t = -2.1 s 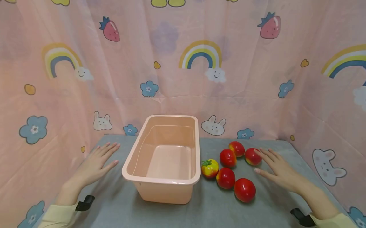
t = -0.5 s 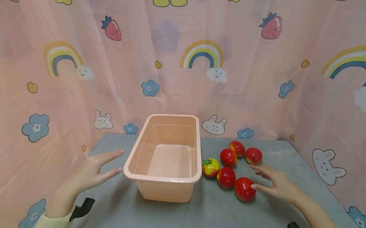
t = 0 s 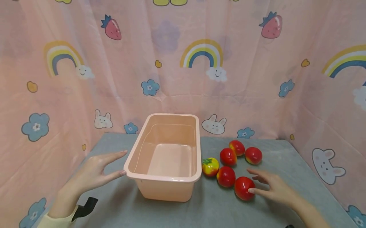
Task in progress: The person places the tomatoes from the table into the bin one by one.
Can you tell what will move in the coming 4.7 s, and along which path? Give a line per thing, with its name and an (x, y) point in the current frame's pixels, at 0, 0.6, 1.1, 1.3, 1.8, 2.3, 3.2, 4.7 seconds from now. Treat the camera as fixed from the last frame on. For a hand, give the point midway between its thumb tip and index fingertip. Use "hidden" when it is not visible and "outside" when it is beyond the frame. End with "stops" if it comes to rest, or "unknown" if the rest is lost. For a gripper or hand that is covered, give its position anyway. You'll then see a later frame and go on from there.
red and yellow tomato: (245, 188) (245, 188) (245, 188) (245, 188) (245, 189) (245, 188) (249, 182) (242, 171)
right hand: (251, 178) (250, 182) (248, 182) (247, 182) (248, 182) (248, 182) (253, 177) (246, 167)

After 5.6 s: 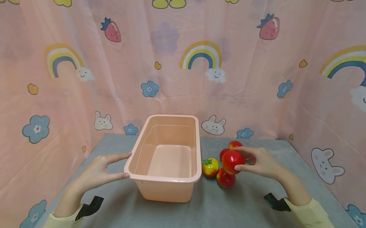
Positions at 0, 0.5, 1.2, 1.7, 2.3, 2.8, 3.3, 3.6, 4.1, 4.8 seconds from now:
red and yellow tomato: (233, 162) (229, 157) (223, 151) (218, 146) (208, 142) (200, 140) (194, 137) (151, 175) stops
right hand: (237, 158) (233, 153) (227, 147) (222, 143) (212, 139) (205, 137) (199, 134) (195, 132) (199, 133) (211, 136)

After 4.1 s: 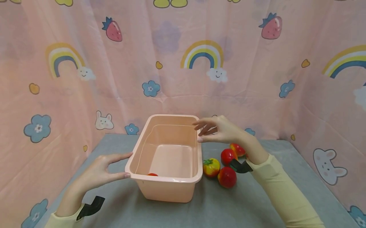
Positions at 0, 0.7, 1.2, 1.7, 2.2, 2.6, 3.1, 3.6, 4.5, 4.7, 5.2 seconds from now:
right hand: (200, 133) (212, 137) (219, 141) (224, 148) (230, 155) (232, 159) (233, 165) (233, 169) (233, 172) stops

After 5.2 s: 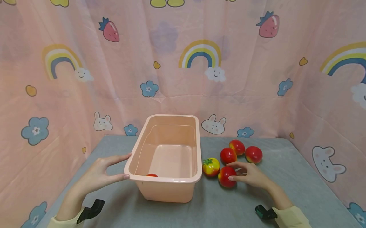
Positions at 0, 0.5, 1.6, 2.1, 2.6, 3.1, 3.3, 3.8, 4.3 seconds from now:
red and yellow tomato: (228, 177) (229, 176) (233, 170) (235, 167) (234, 162) (232, 155) (230, 153) (225, 148) (220, 145)
right hand: (232, 171) (234, 169) (239, 166) (241, 162) (241, 157) (238, 150) (236, 148) (231, 144) (226, 141)

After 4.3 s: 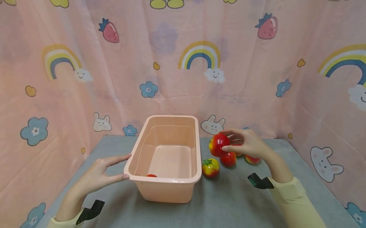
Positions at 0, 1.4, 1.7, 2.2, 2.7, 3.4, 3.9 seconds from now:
red and yellow tomato: (220, 145) (199, 138) (194, 137) (188, 137) (182, 143) (172, 149) (172, 149)
right hand: (226, 141) (206, 134) (202, 133) (195, 133) (189, 133) (199, 135) (207, 137)

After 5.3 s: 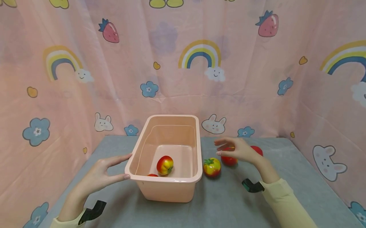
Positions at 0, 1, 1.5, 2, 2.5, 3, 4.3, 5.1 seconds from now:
yellow-topped tomato with green stem: (212, 167) (212, 167) (212, 167) (211, 168) (210, 167) (210, 168) (214, 165) (219, 161)
right hand: (220, 148) (223, 157) (221, 162) (218, 164) (215, 165) (215, 165) (221, 163) (225, 159)

